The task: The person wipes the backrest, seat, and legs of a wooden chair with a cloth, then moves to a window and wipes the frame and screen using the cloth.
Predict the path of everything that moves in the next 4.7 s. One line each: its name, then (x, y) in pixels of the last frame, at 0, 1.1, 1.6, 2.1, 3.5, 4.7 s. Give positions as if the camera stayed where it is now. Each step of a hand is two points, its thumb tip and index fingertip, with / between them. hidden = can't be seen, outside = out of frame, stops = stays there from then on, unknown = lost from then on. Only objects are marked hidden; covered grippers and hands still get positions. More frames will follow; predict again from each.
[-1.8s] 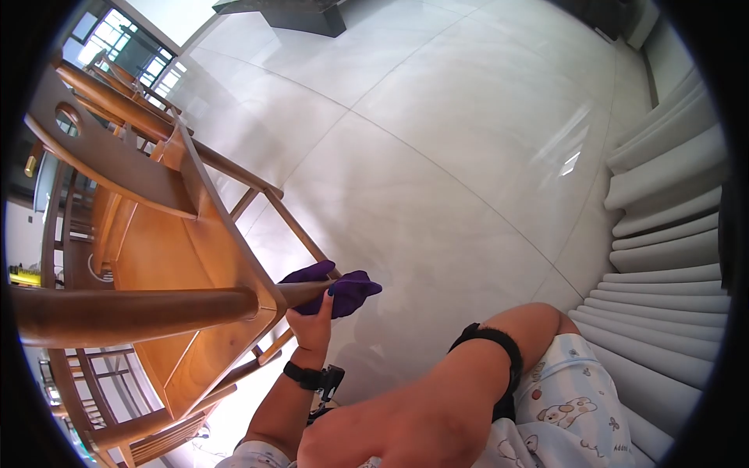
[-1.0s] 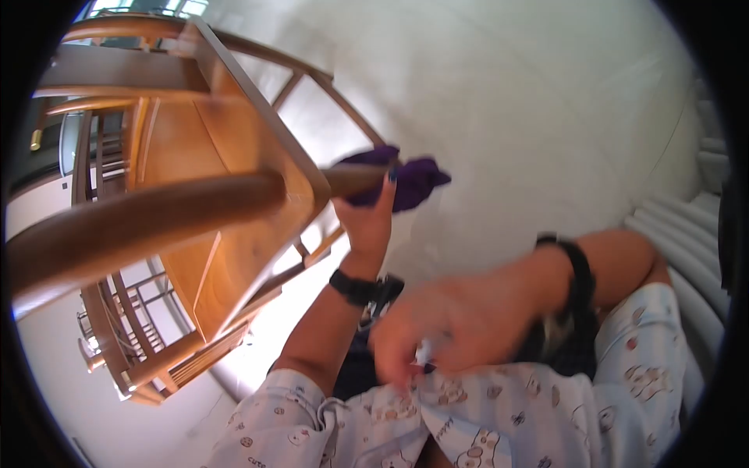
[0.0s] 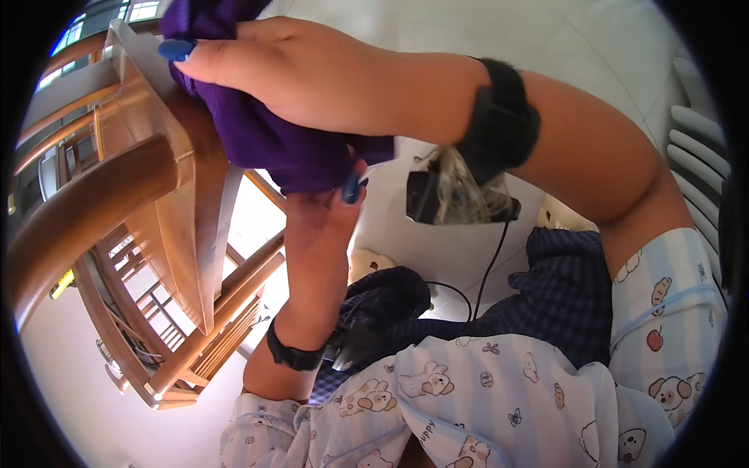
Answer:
purple cloth: (269, 131) (389, 131) (157, 103) (105, 172) (189, 146) (54, 213)
left hand: (335, 192)/(320, 155) (366, 144)/(368, 147) (174, 342)/(170, 305) (96, 282)/(82, 195) (253, 270)/(144, 233) (85, 247)/(88, 171)
right hand: (183, 71)/(207, 89) (373, 105)/(387, 128) (127, 206)/(138, 111) (183, 269)/(95, 152) (228, 252)/(150, 222) (52, 273)/(50, 203)

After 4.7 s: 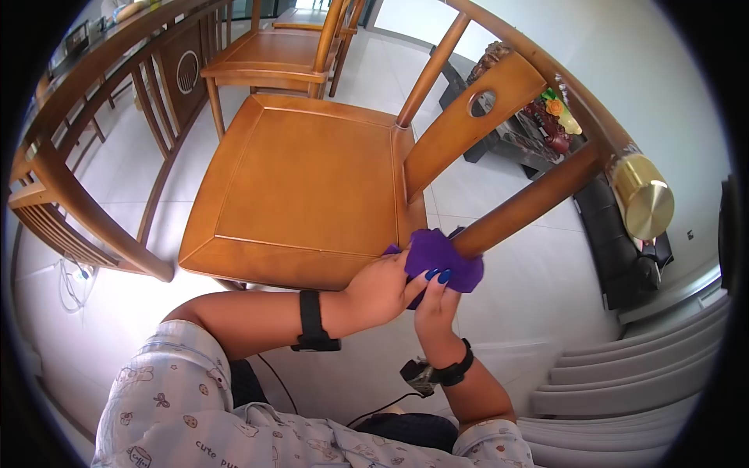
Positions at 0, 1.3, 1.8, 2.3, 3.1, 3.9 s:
purple cloth: (440, 260) (353, 247) (283, 225) (242, 226) (316, 238) hidden
left hand: (430, 280)/(425, 252) (329, 307)/(319, 230) (257, 266)/(250, 200) (218, 276)/(206, 218) (298, 281)/(270, 288) unknown
right hand: (441, 272)/(438, 247) (330, 286)/(339, 251) (243, 280)/(260, 222) (252, 284)/(287, 265) (303, 286)/(330, 295) unknown

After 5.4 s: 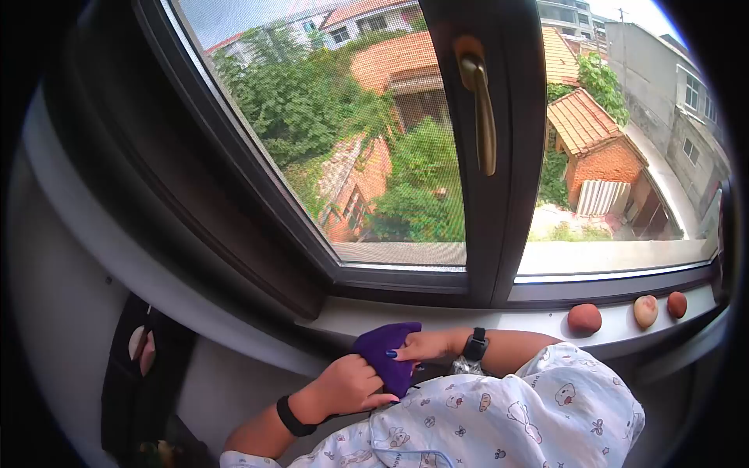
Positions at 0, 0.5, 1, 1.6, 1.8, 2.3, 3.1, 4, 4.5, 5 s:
purple cloth: (386, 355) (542, 283) (536, 286) (444, 379) (406, 412) (316, 445) (267, 317) (265, 359) (162, 358) (198, 307)
hinged mesh window screen with brass handle: (351, 135) (353, 117) (354, 134) (224, 223) (227, 245) (182, 308) (192, 349) (208, 339) (161, 289) (161, 289)
left hand: (391, 399)/(381, 382) (512, 115)/(508, 148) (445, 180)/(420, 181) (197, 315)/(191, 294) (169, 341)/(162, 317) (291, 458)/(275, 441) (213, 440)/(205, 442) (292, 431)/(297, 440) (191, 387)/(195, 363) (215, 359)/(249, 332)
right hand: (388, 355)/(404, 372) (542, 290)/(530, 273) (532, 305)/(523, 276) (444, 410)/(453, 403) (403, 437)/(416, 430) outside/(316, 462) (260, 309)/(265, 319) (256, 381)/(266, 385) (162, 367)/(176, 390) (207, 258)/(191, 308)

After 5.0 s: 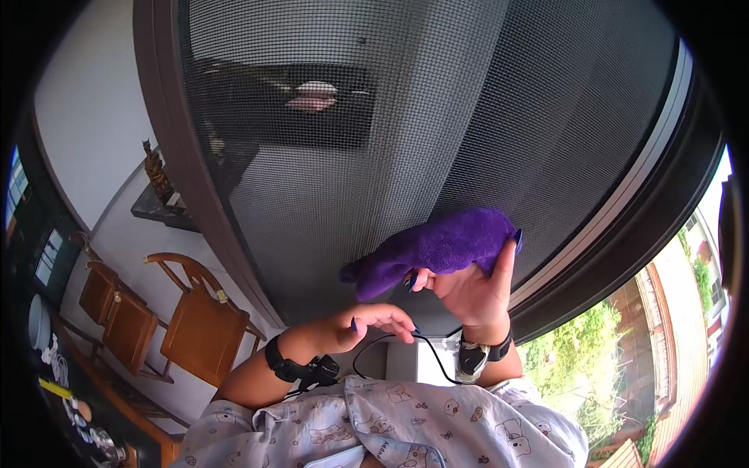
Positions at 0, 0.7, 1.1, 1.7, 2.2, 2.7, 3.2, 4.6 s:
purple cloth: (435, 247) (440, 294) (448, 283) (567, 240) (521, 289) (433, 335) (342, 331) (467, 269)
left hand: (353, 325)/(411, 329) (400, 312)/(408, 337) (391, 272)/(409, 307) (620, 155)/(594, 208) (532, 302)/(515, 309) (416, 345)/(412, 341) (326, 334)/(322, 333) (455, 312)/(473, 283)
right hand: (524, 240)/(433, 243) (396, 304)/(404, 338) (438, 291)/(411, 314) (644, 173)/(628, 181) (530, 291)/(518, 295) (442, 342)/(444, 341) (363, 357)/(355, 337) (497, 304)/(491, 300)

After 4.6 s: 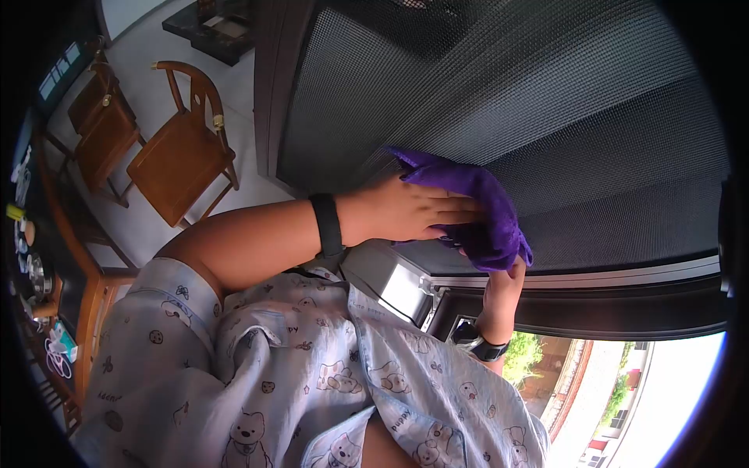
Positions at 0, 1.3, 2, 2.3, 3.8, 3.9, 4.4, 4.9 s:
purple cloth: (474, 199) (408, 42) outside (280, 87) (537, 239) (499, 235) (384, 220) (325, 205)
left hand: (436, 235)/(472, 216) outside outside (318, 107)/(326, 63) (496, 255)/(527, 238) (464, 247)/(490, 235) (350, 230)/(372, 223) (284, 220)/(292, 203)
right hand: (483, 252)/(479, 245) outside (338, 209)/(289, 164) (302, 149)/(293, 114) (583, 261)/(560, 269) (540, 258)/(522, 272) (410, 245)/(405, 255) (334, 227)/(343, 229)

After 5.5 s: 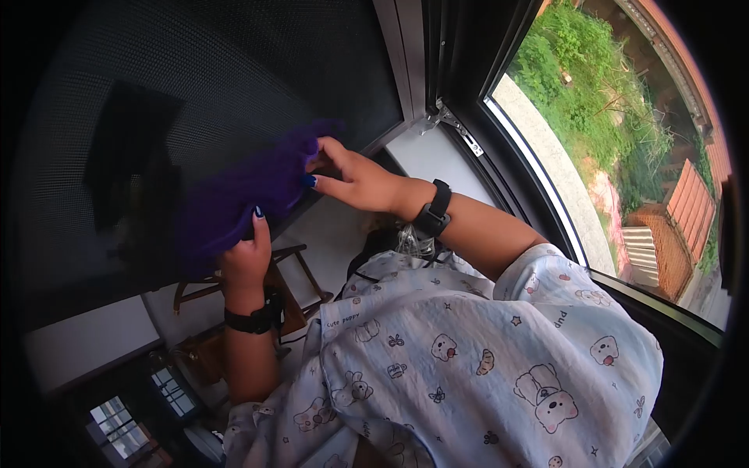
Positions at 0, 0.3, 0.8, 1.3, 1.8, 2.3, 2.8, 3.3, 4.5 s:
purple cloth: (252, 197) (311, 186) (281, 234) (177, 285) (149, 286) (129, 356) (184, 354) (295, 444) (488, 432)
hinged mesh window screen with brass handle: (205, 105) (205, 105) (205, 105) (129, 95) (93, 37) hidden hidden hidden hidden
left hand: (260, 211)/(240, 193) (307, 220)/(293, 205) (282, 269)/(273, 263) (187, 287)/(171, 277) (144, 279)/(139, 260) (147, 337)/(136, 298) (203, 366)/(177, 341) (290, 454)/(291, 451) (470, 417)/(507, 416)
right hand: (315, 184)/(306, 152) (353, 152)/(354, 136) (304, 208)/(314, 206) (198, 273)/(199, 272) (169, 313)/(151, 284) (131, 384)/(94, 388) (197, 372)/(175, 362) (291, 434)/(272, 425) (488, 418)/(515, 415)

